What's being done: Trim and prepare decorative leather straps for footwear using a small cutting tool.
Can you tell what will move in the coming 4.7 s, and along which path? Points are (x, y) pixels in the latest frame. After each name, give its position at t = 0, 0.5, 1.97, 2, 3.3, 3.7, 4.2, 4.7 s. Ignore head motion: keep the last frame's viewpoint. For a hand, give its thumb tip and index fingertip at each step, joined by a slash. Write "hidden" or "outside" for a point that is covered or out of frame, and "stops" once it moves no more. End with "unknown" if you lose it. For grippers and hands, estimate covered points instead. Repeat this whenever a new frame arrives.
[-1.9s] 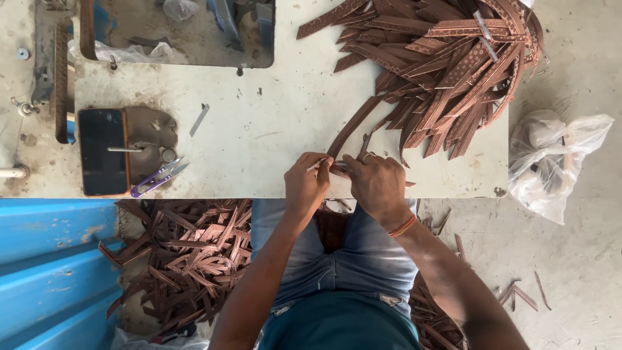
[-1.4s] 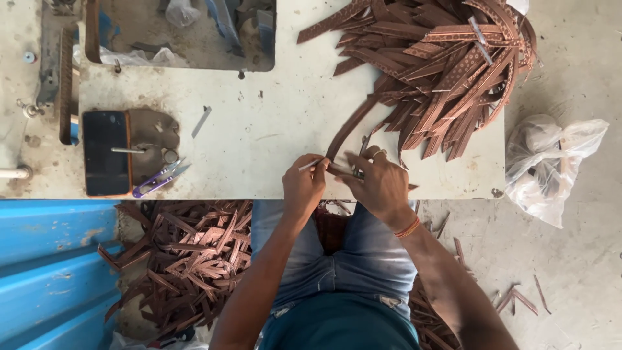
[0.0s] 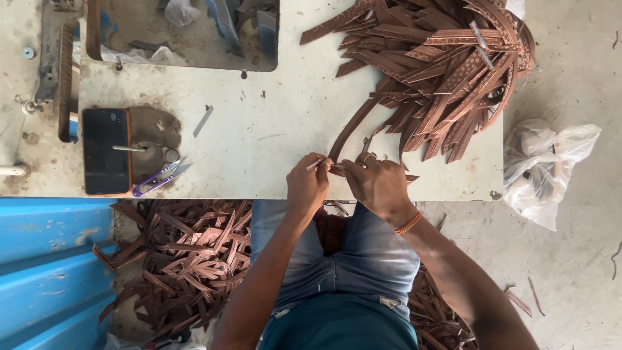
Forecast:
small green thread snips: (340, 167) (343, 167) (375, 168) (376, 167) (496, 66) (492, 97) (463, 136) (537, 104)
brown V-shaped leather strap: (336, 150) (334, 150) (352, 154) (353, 153) hidden hidden hidden hidden
brown V-shaped leather strap: hidden hidden hidden hidden hidden hidden (438, 123) (297, 189)
pile of brown leather straps: (442, 71) (442, 71) (442, 71) (442, 71) (442, 72) (451, 73) (431, 77) (431, 77)
left hand: (326, 160)/(327, 162) (324, 160)/(326, 162) (303, 156)/(308, 159) (298, 154)/(302, 156) (350, 218)/(349, 211) (349, 219)/(348, 212) (352, 220)/(351, 213) (356, 227)/(353, 221)
right hand: (345, 170)/(345, 166) (345, 168)/(344, 166) (361, 171)/(369, 164) (365, 171)/(373, 163) (472, 67)/(494, 53) (477, 92)/(492, 83) (465, 121)/(451, 118) (532, 88)/(528, 81)

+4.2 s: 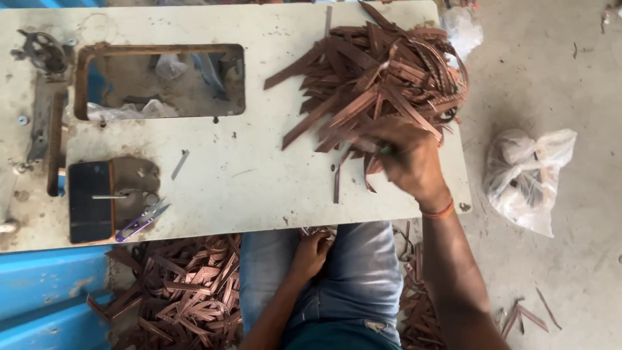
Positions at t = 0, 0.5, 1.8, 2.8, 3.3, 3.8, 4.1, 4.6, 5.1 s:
small green thread snips: (379, 147) (473, 113) (373, 194) (372, 191) (374, 195) (384, 205) (387, 200) (371, 185) (334, 199)
brown V-shaped leather strap: (348, 138) (240, 212) (240, 212) (240, 212) (240, 212) (240, 212) (240, 212) (251, 172) (244, 178)
left hand: (329, 243)/(329, 236) (331, 249)/(329, 243) (251, 215)/(260, 208) (274, 270)/(269, 273) (261, 318)/(244, 327) (255, 319)/(243, 330) (264, 264)/(260, 266) (278, 195)/(271, 193) (275, 202)/(269, 197)
right hand: (378, 134)/(364, 133) (464, 99)/(460, 94) (363, 185)/(361, 181) (362, 182)/(359, 179) (360, 183)/(358, 180) (372, 195)/(368, 195) (376, 190)/(370, 191) (360, 175)/(358, 177) (325, 189)/(323, 188)

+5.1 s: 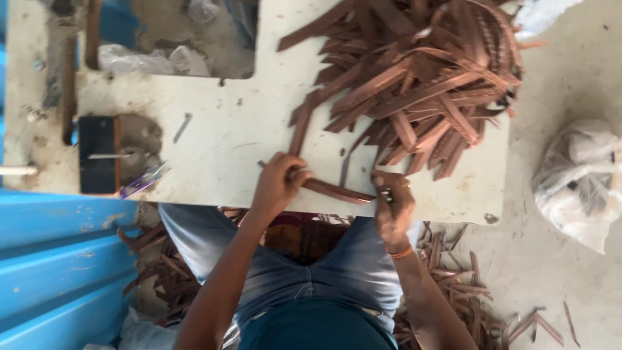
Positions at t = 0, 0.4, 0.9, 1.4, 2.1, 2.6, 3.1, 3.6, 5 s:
small green thread snips: (387, 194) (386, 201) (336, 180) (326, 173) (329, 173) (323, 173) (323, 173) (337, 181) (339, 175)
brown V-shaped leather strap: (300, 167) (270, 166) (298, 154) (298, 154) (306, 157) (309, 159) (307, 159) (311, 161) (312, 162)
left hand: (310, 175)/(304, 167) (281, 170)/(266, 166) (306, 169)/(305, 166) (311, 174)/(306, 164) (312, 173)/(308, 169) (307, 178)/(308, 171) (305, 172)/(306, 170) (305, 173)/(306, 172) (296, 169)/(295, 169)
right hand: (380, 179)/(375, 175) (370, 185)/(364, 179) (330, 181)/(338, 170) (330, 177)/(333, 167) (336, 178)/(338, 168) (327, 175)/(332, 170) (329, 175)/(331, 168) (329, 180)/(339, 169) (324, 177)/(325, 173)

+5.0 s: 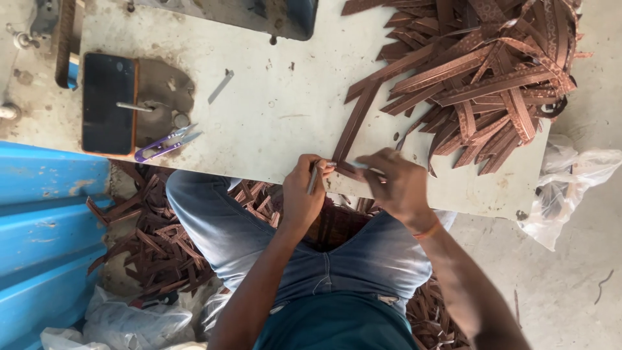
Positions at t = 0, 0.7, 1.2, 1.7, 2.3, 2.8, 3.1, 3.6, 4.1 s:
small green thread snips: (367, 169) (378, 173) (380, 148) (328, 185) (368, 188) (373, 172) (373, 183) (353, 171) (356, 168)
brown V-shaped leather strap: (341, 156) (353, 154) (219, 234) hidden hidden hidden hidden hidden hidden
brown V-shaped leather strap: hidden hidden hidden (337, 132) (339, 148) (338, 149) (341, 148) stops
left hand: (323, 162)/(321, 161) (322, 216)/(321, 217) (317, 202)/(318, 194) (327, 219)/(330, 219) (339, 168)/(336, 154) (330, 165)/(334, 149) (339, 158)/(332, 159) (337, 159)/(338, 156) (335, 160)/(338, 157)
right hand: (353, 170)/(353, 167) (359, 181)/(371, 163) (350, 146)/(367, 126) (334, 169)/(319, 169) (362, 195)/(348, 186) (354, 173)/(359, 166) (358, 185)/(371, 160) (355, 178)/(361, 165) (357, 176)/(361, 165)

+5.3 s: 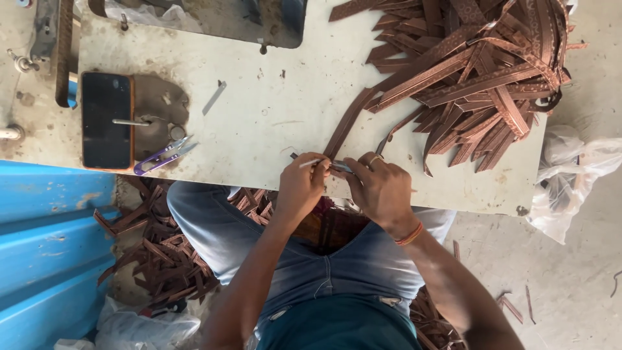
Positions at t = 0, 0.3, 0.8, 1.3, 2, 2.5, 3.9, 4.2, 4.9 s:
small green thread snips: (342, 167) (339, 164) (339, 167) (358, 174) (361, 176) (340, 164) (339, 166) (337, 163) (365, 166)
right hand: (348, 170)/(347, 159) (344, 163)/(350, 165) (345, 170)/(345, 163) (344, 174)/(357, 160) (358, 176)/(364, 159) (342, 168)/(345, 158) (345, 169)/(347, 165) (342, 170)/(347, 163) (344, 167)/(357, 152)

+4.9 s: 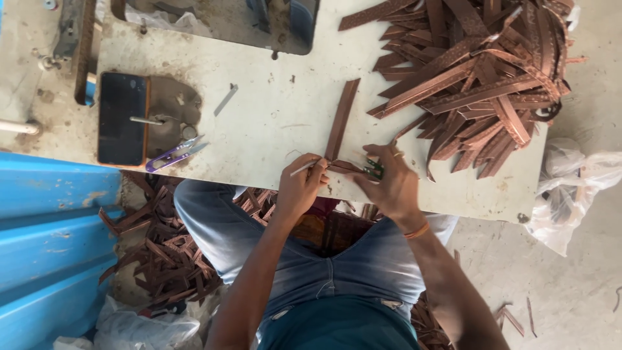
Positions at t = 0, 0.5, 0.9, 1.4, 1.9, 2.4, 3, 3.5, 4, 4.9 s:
small green thread snips: (369, 169) (364, 166) (333, 163) (358, 170) (338, 162) (334, 164) (339, 167) (379, 175) (385, 173) (397, 169)
brown V-shaped leather strap: (332, 155) (331, 155) (328, 151) (334, 155) (329, 151) (329, 151) (332, 154) (358, 155) (189, 292) hidden
left hand: (324, 162)/(326, 165) (318, 166)/(320, 164) (316, 164)/(320, 163) (311, 162)/(316, 162) (313, 165)/(317, 164) (314, 164)/(318, 165) (312, 165)/(316, 165) (266, 182)/(276, 187) (296, 208)/(301, 194) (357, 234)/(352, 233)
right hand: (349, 170)/(361, 155) (352, 173)/(361, 153) (340, 168)/(340, 160) (346, 174)/(359, 164) (340, 171)/(343, 158) (337, 171)/(339, 162) (342, 171)/(344, 163) (369, 174)/(376, 174) (331, 201)/(320, 181) (383, 164)/(381, 152)

